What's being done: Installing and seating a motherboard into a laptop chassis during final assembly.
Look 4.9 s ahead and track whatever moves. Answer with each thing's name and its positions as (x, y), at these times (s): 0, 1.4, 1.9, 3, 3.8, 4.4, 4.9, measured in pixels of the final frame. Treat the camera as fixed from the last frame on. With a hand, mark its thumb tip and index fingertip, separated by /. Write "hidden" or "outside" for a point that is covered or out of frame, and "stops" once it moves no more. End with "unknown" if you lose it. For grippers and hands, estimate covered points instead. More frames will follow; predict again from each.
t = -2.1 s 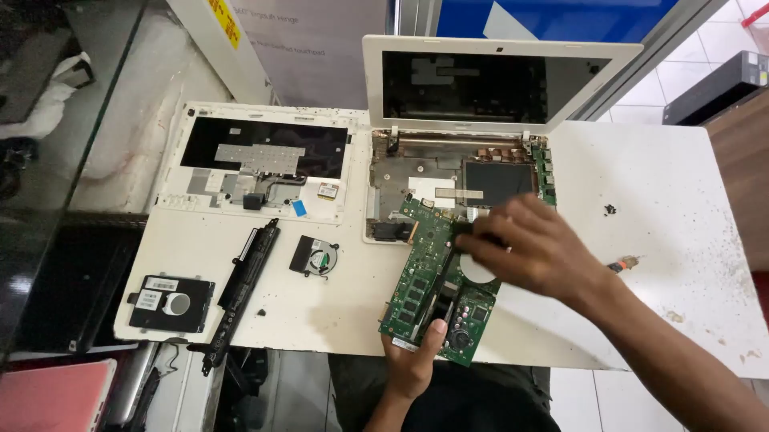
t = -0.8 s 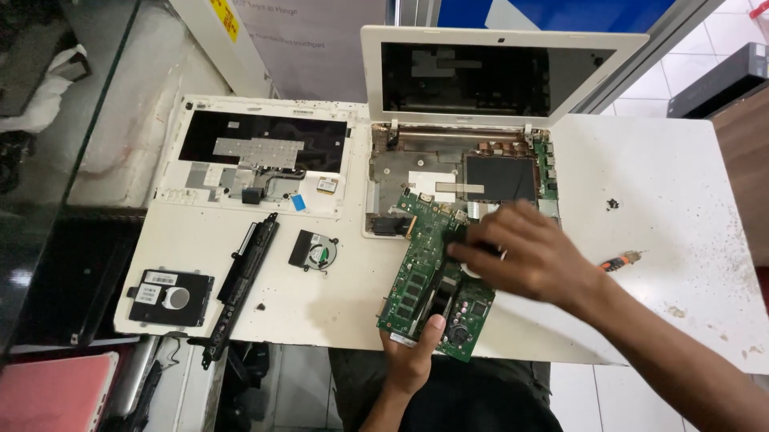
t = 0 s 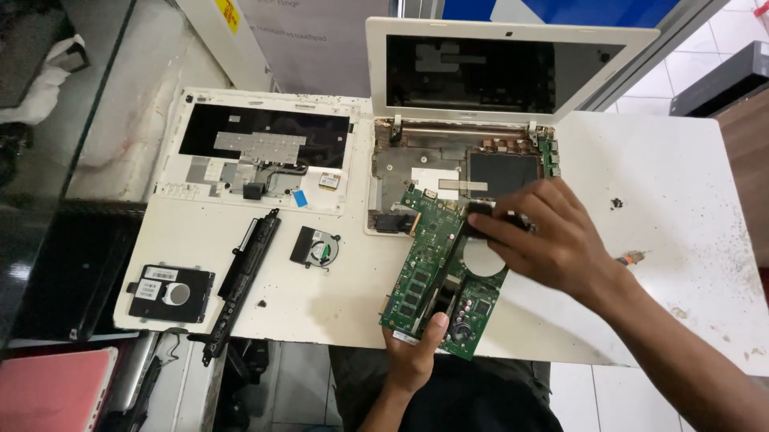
green laptop motherboard: (440, 274) (424, 274) (418, 269) (413, 256) (402, 258) stops
black sponge pad: (483, 217) (486, 269) (495, 266) (467, 269) (471, 294) (476, 302) (466, 317)
left hand: (444, 318)/(420, 288) (429, 313)/(402, 283) (423, 307)/(398, 280) (427, 299)/(397, 276) (420, 301)/(386, 276) stops
right hand: (479, 231)/(476, 218) (490, 273)/(479, 274) (512, 255)/(492, 267) (475, 281)/(460, 263) (460, 289)/(455, 283) (471, 297)/(460, 296) (455, 314)/(452, 316)

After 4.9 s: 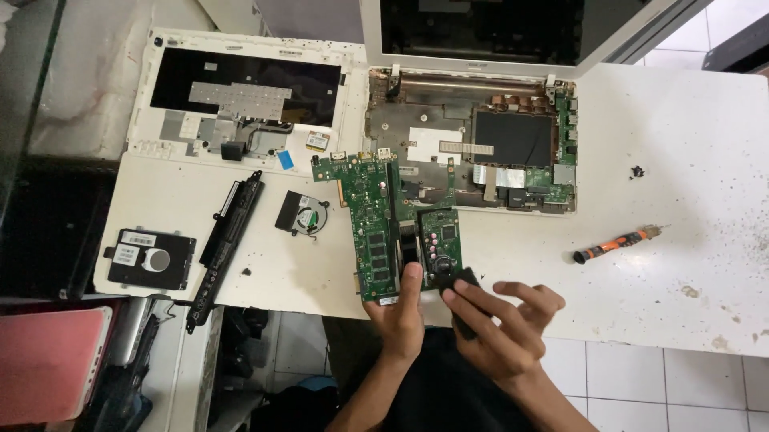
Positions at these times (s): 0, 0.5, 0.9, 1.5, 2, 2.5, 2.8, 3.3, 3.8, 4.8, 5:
green laptop motherboard: (392, 224) (401, 222) (407, 222) (419, 227) (424, 225) (420, 222) (425, 222) (422, 227) (418, 226) (428, 233) (428, 238)
black sponge pad: (463, 296) (441, 304) (416, 298) (390, 286) (387, 277) (377, 306) (379, 295) (363, 295) (371, 262) (426, 198) (439, 158)
left hand: (414, 270)/(380, 242) (386, 279)/(375, 248) (387, 286)/(418, 292) (368, 298)/(426, 268) (369, 290)/(413, 247) (372, 294)/(421, 246) (406, 283)/(428, 270) (387, 310)/(429, 249) (377, 310)/(418, 246) (369, 298)/(405, 256) (424, 288)/(393, 238)
right hand: (451, 293)/(447, 295) (458, 323)/(433, 315) (414, 300)/(409, 295) (413, 301)/(392, 291) (408, 296)/(385, 288) (380, 332)/(366, 302) (412, 286)/(378, 285) (371, 320)/(359, 293) (420, 249)/(384, 255) (439, 210)/(419, 207) (443, 173)/(435, 172)

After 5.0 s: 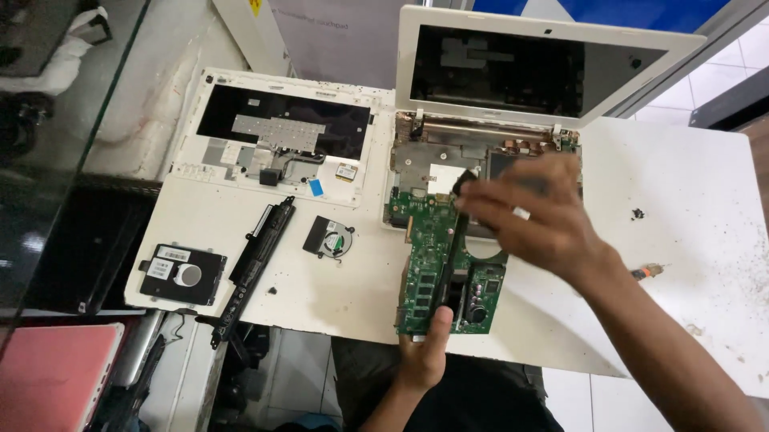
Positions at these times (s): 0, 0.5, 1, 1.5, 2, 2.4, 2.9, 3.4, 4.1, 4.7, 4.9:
green laptop motherboard: (447, 264) (452, 264) (460, 269) (456, 270) (403, 237) (423, 240) (456, 271) (507, 288) (529, 337) (463, 225) (471, 210)
black sponge pad: (469, 190) (479, 168) (454, 180) (492, 189) (492, 269) (471, 274) stops
left hand: (443, 311)/(413, 263) (445, 310)/(420, 261) (453, 315)/(431, 266) (442, 324)/(426, 270) (397, 282)/(386, 247) (401, 276)/(396, 250) (349, 213)/(368, 202) (408, 235)/(480, 250) (473, 346)/(452, 355) (460, 280)/(445, 293) (481, 275)/(470, 283)
right hand: (468, 204)/(463, 202) (475, 168)/(469, 175) (455, 192)/(446, 187) (499, 183)/(491, 186) (489, 277)/(494, 247) (524, 266)/(523, 257) (574, 270)/(542, 255) (586, 259)/(564, 264) (516, 258)/(554, 283) (541, 240)/(549, 264) (541, 210)/(570, 240)

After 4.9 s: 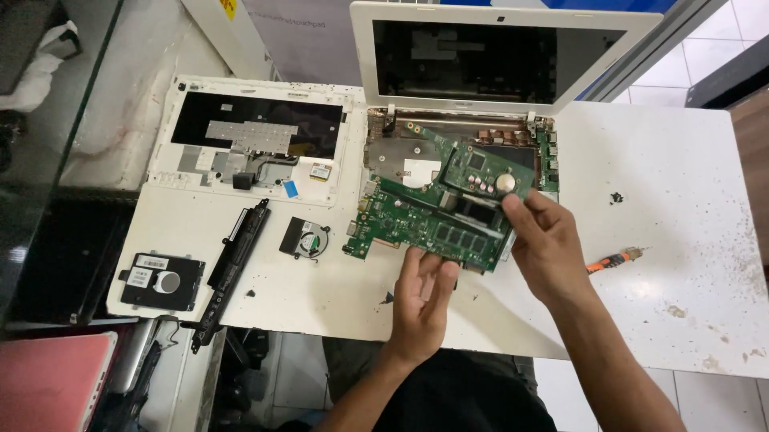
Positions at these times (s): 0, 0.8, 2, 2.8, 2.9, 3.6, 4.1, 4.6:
green laptop motherboard: (439, 204) (434, 220) (422, 141) (409, 152) (410, 151) (413, 155) stops
left hand: (449, 269)/(440, 277) (417, 289)/(396, 237) (388, 210)/(384, 203) (385, 210)/(388, 204) (385, 211)/(388, 204) (387, 209)/(378, 197) (384, 211)/(362, 211) (390, 215)/(362, 208)
right hand: (507, 200)/(539, 229) (493, 258)/(479, 262) (472, 130)/(470, 129) (447, 137)/(450, 148) (447, 139)/(453, 151) (449, 139)/(467, 163) (454, 136)/(472, 163) (455, 137)/(474, 163)

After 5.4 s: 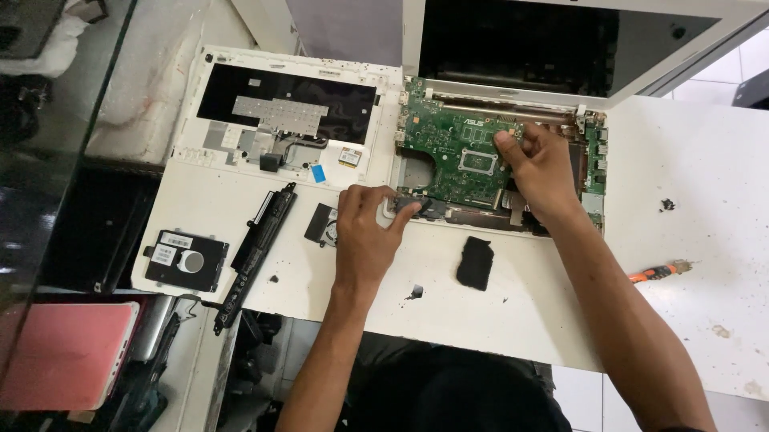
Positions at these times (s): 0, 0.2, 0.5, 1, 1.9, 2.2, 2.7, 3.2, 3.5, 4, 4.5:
left hand: (419, 206)/(393, 196) (420, 205)/(403, 195) (420, 205)/(410, 195) (421, 206)/(414, 197) (432, 176)/(427, 178) (443, 178)/(434, 179) (445, 180)/(436, 178) stops
right hand: (501, 130)/(517, 159) (502, 129)/(515, 158) (506, 129)/(515, 157) (502, 130)/(509, 155) (498, 134)/(502, 153) (498, 129)/(504, 157) (504, 161)/(535, 143) (500, 203)/(510, 204) (514, 199)/(516, 204) (526, 177)/(518, 169) (511, 154)/(507, 168)

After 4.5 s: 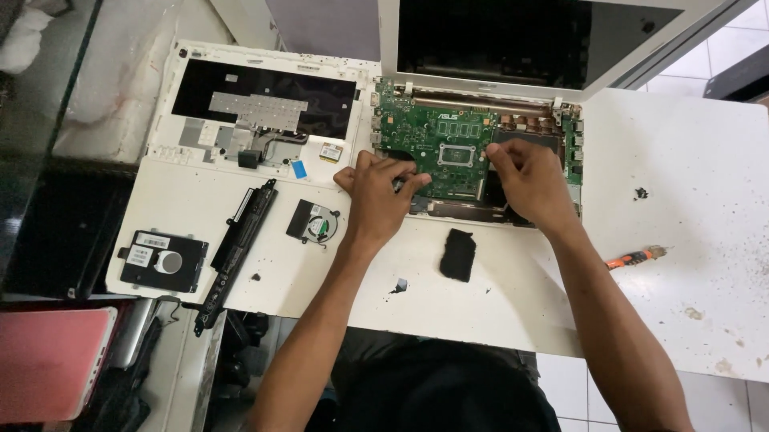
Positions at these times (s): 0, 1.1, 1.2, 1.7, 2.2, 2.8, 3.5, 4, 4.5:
left hand: (431, 177)/(419, 173) (432, 193)/(406, 168) (423, 198)/(395, 175) (422, 208)/(392, 184) (421, 208)/(391, 187) (423, 207)/(391, 188) (422, 206)/(392, 190) (417, 195)/(389, 185) (394, 142)/(388, 109)
right hand: (491, 147)/(488, 161) (484, 153)/(499, 144) (486, 150)/(501, 142) (491, 148)/(497, 141) (489, 149)/(491, 141) (484, 152)/(492, 145) (480, 154)/(495, 143) stops

